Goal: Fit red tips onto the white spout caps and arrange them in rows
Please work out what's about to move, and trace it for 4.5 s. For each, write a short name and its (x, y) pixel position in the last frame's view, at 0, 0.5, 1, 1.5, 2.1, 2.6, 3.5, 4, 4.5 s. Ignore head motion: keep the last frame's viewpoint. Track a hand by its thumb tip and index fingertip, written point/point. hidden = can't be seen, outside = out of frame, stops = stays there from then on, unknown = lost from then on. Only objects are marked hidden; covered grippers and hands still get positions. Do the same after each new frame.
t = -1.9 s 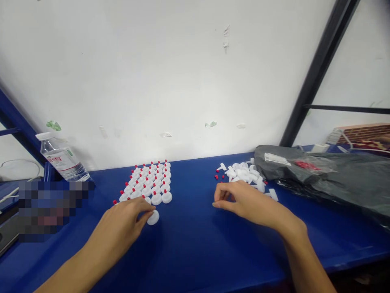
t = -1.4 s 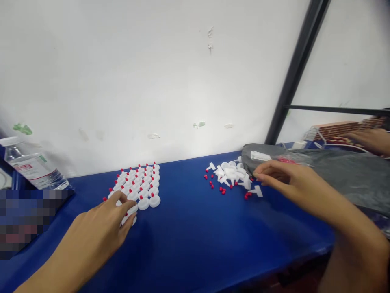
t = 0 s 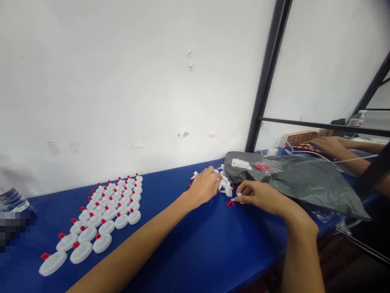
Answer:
white spout cap: (238, 197) (238, 201) (226, 212) (207, 221) (189, 215) (188, 214) (185, 232) (151, 234) (120, 233)
left hand: (219, 179)/(222, 180) (192, 189)/(194, 186) (197, 202)/(198, 201) (175, 219)/(181, 211) (177, 221)/(184, 213) (179, 221)/(185, 215) (186, 227)/(191, 228) (148, 227)/(149, 233) (118, 221)/(121, 225)
right hand: (236, 198)/(238, 196) (236, 203)/(235, 195) (226, 217)/(221, 202) (210, 231)/(202, 213) (189, 222)/(187, 212) (185, 221)/(186, 213) (194, 237)/(186, 219) (199, 216)/(195, 204) (216, 194)/(212, 188)

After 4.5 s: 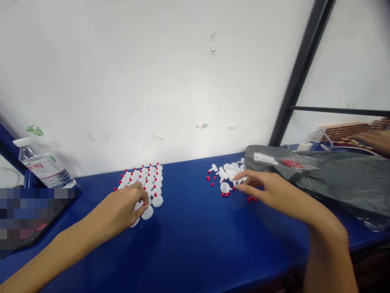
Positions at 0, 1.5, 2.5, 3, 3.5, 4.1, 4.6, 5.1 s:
white spout cap: (225, 188) (221, 190) (199, 210) (197, 212) (195, 217) (167, 214) (156, 212) (155, 212)
left hand: (146, 202)/(148, 206) (193, 197)/(199, 195) (194, 197)/(197, 196) (195, 199)/(198, 198) (193, 211)/(196, 213) (167, 207)/(169, 212) (154, 205)/(155, 211) unknown
right hand: (239, 185)/(234, 180) (225, 191)/(218, 188) (203, 210)/(200, 207) (204, 219)/(200, 207) (209, 200)/(202, 199) (210, 196)/(204, 197) (215, 185)/(210, 187) (241, 174)/(236, 171)

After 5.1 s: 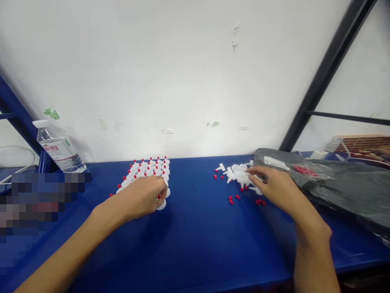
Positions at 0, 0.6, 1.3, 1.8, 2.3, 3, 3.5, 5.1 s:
white spout cap: hidden hidden hidden (247, 169) (242, 171) (205, 202) (206, 208) (96, 232)
small red tip: hidden hidden hidden (232, 201) (229, 208) (195, 204) (197, 207) (90, 225)
right hand: (251, 175)/(245, 172) (252, 178)/(243, 175) (252, 187)/(247, 183) (252, 171)/(247, 162) (242, 173)/(240, 170) (206, 208)/(205, 201) (204, 215)/(203, 206) (257, 182)/(253, 178)

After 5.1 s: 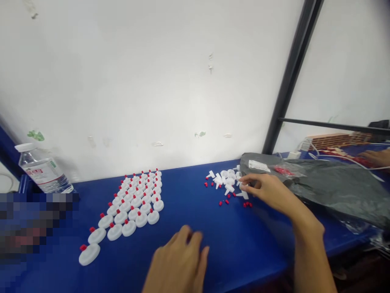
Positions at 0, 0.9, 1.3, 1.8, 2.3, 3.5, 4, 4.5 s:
white spout cap: (243, 184) (226, 190) (195, 202) (195, 203) (196, 220) (111, 250) (109, 248) (105, 246)
small red tip: (220, 203) (202, 205) (187, 206) (185, 204) (190, 216) hidden hidden (100, 239)
right hand: (242, 186)/(239, 183) (225, 192)/(223, 186) (193, 207)/(191, 201) (191, 207)/(192, 203) (195, 204)/(193, 196) (213, 186)/(211, 190) (235, 185)/(233, 185) (233, 191)/(233, 191)

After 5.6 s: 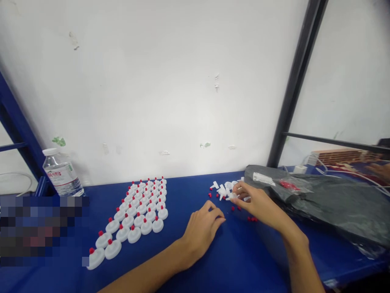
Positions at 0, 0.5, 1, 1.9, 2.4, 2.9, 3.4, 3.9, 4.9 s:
white spout cap: (233, 198) (199, 214) (197, 212) (196, 221) (201, 240) (185, 257) (131, 248) (133, 241) (132, 242)
small red tip: (224, 219) (188, 212) (189, 208) (189, 211) (169, 221) (149, 230) (129, 240) (130, 234) (130, 234)
white spout cap: hidden hidden hidden hidden hidden hidden hidden (237, 187) (247, 199)
left hand: (222, 218)/(224, 220) (190, 205)/(192, 211) (190, 204)/(193, 207) (195, 213)/(196, 206) (201, 236)/(209, 229) (184, 247)/(191, 248) (131, 240)/(135, 238) (133, 233)/(134, 223) (234, 208)/(232, 209)
right hand: (232, 199)/(232, 195) (201, 219)/(195, 211) (199, 219)/(195, 210) (196, 227)/(192, 211) (203, 205)/(198, 187) (204, 205)/(198, 192) (206, 205)/(198, 196) (240, 185)/(236, 185) (251, 200)/(249, 198)

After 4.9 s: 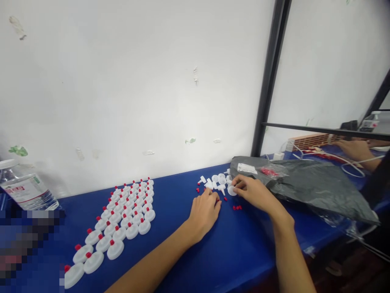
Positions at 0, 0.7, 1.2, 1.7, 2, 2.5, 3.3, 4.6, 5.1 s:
white spout cap: (232, 190) (199, 200) (189, 210) (188, 212) (188, 213) (198, 236) (187, 238) (129, 245) (129, 245)
small red tip: hidden (182, 210) (183, 216) (180, 217) (181, 215) (193, 231) (185, 230) (127, 237) (127, 237)
left hand: (220, 201)/(219, 201) (181, 213)/(187, 211) (184, 218)/(191, 212) (185, 219)/(187, 214) (184, 215)/(187, 216) (179, 233)/(196, 233) (182, 233)/(193, 234) (199, 242)/(204, 241) (223, 203)/(225, 204)
right hand: (235, 190)/(234, 189) (199, 206)/(196, 199) (189, 218)/(186, 208) (186, 222)/(187, 210) (185, 222)/(189, 215) (194, 200)/(189, 190) (195, 198)/(189, 189) (235, 184)/(228, 181) (235, 189)/(228, 184)

